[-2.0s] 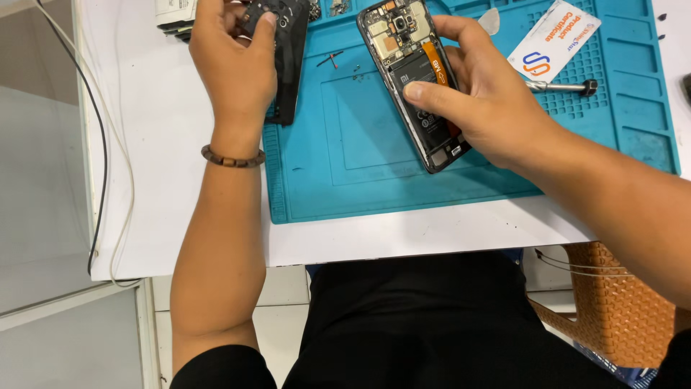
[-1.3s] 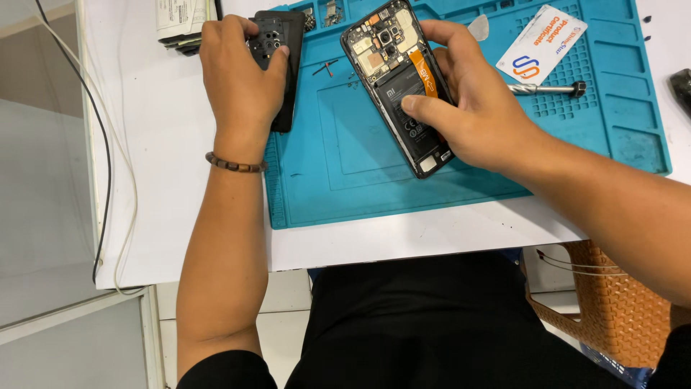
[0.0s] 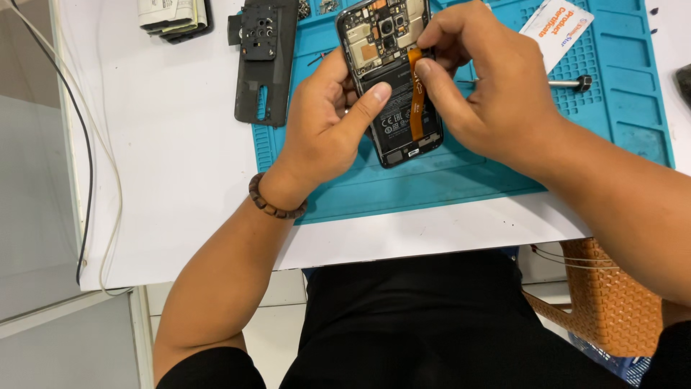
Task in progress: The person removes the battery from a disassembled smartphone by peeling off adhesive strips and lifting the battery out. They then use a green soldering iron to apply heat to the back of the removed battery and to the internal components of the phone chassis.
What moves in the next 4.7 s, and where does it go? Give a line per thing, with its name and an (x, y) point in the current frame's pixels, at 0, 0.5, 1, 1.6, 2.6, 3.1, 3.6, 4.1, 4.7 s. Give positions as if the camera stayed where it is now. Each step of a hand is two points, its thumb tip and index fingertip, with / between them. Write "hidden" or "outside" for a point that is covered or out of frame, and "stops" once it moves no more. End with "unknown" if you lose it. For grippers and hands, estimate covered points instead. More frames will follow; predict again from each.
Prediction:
opened smartphone with exposed battery: (392, 78) (391, 81) (393, 81) (392, 81) (397, 76) (399, 77) (403, 81) stops
left hand: (386, 87)/(389, 47) (386, 89)/(392, 47) (389, 92)/(394, 51) (384, 90)/(390, 50) (422, 121)/(388, 60) (427, 136)/(386, 57) (433, 142)/(388, 56) stops
right hand: (428, 65)/(430, 44) (422, 60)/(425, 50) (423, 63)/(431, 52) (423, 80)/(433, 73) (427, 72)/(425, 76) (413, 64)/(420, 63) (417, 67)/(421, 63) (415, 72)/(428, 67) (407, 71)/(414, 72)

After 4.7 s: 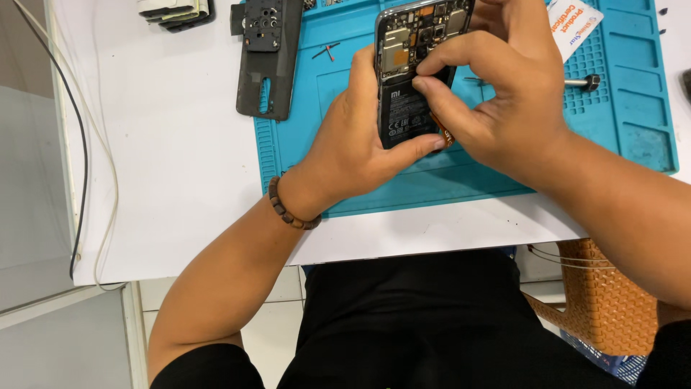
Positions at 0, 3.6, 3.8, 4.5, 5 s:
opened smartphone with exposed battery: (419, 76) (417, 92) (417, 92) (377, 58) (381, 63)
thin gray pry pick: hidden hidden (493, 7) (432, 52) (435, 52)
left hand: (444, 142)/(400, 48) (422, 109)/(409, 36) (421, 105)/(406, 34) (379, 68)/(343, 4) (383, 73)/(348, 10)

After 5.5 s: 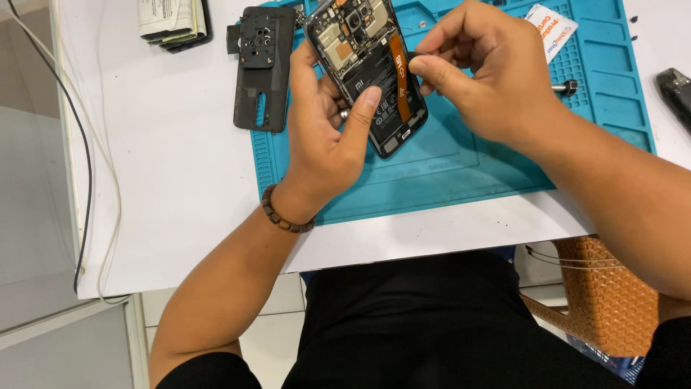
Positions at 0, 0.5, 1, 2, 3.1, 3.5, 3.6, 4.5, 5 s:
opened smartphone with exposed battery: (366, 71) (357, 75) (351, 81) (351, 84) (353, 88) stops
thin gray pry pick: (412, 59) (404, 76) (400, 87) (398, 95) (398, 101) (399, 100) (398, 98) (398, 102) (396, 113)
right hand: (413, 61)/(428, 55) (407, 78)/(418, 85) (400, 87)/(409, 97) (399, 92)/(407, 103) (397, 96)/(404, 109) (396, 94)/(409, 108) (401, 103)/(414, 110) (399, 107)/(413, 118) (398, 118)/(413, 123)

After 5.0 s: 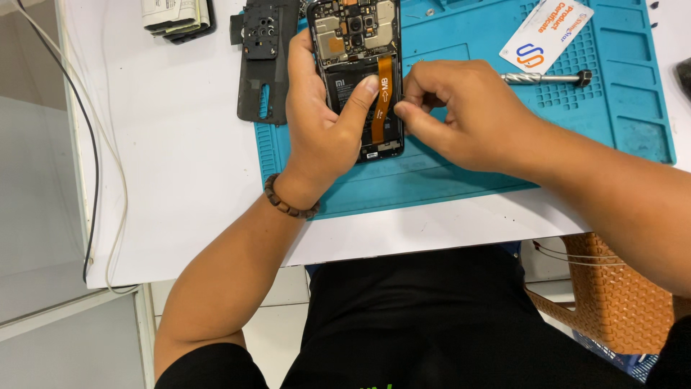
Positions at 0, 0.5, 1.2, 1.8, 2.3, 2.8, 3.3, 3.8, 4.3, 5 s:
thin gray pry pick: (401, 104) (400, 109) (399, 110) (399, 109) (402, 83) (413, 63) (410, 79) (409, 80) (407, 82) (406, 85)
left hand: (374, 75)/(342, 29) (367, 74)/(338, 24) (368, 73)/(339, 23) (366, 72)/(339, 27) (370, 72)/(337, 25) (363, 71)/(353, 26) (358, 70)/(354, 27) stops
right hand: (402, 108)/(417, 114) (398, 106)/(403, 120) (398, 107)/(403, 122) (397, 107)/(402, 121) (405, 83)/(415, 102) (415, 66)/(424, 84) (408, 72)/(416, 89) (407, 75)/(415, 92) (407, 77)/(414, 96) (408, 82)/(414, 100)

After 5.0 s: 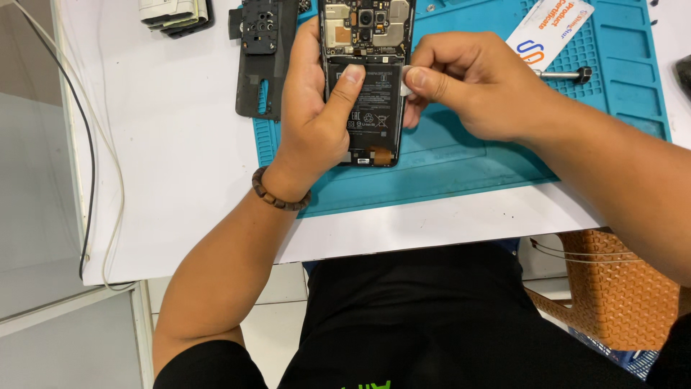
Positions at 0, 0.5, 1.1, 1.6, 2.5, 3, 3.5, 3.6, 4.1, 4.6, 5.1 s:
thin gray pry pick: (406, 81) (407, 78) (410, 76) (404, 83) (406, 85) (400, 103) stops
left hand: (355, 64)/(353, 20) (356, 67)/(354, 22) (355, 62)/outside (351, 64)/(345, 2) (354, 65)/(349, 2) (349, 63)/(344, 3) (348, 60)/outside (347, 59)/(340, 0) (346, 60)/(336, 4) (346, 60)/(336, 6) (346, 58)/outside
right hand: (408, 78)/(414, 96) (406, 85)/(413, 101) (406, 84)/(412, 99) (405, 84)/(410, 102) (402, 93)/(414, 110) (398, 105)/(404, 125) (395, 115)/(405, 134) stops

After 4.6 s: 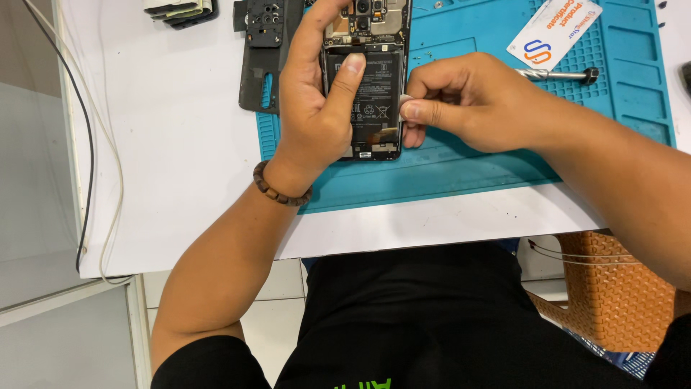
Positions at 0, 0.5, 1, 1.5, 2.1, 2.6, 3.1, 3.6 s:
left hand: (355, 55)/outside (355, 53)/outside (355, 49)/outside (349, 41)/outside stops

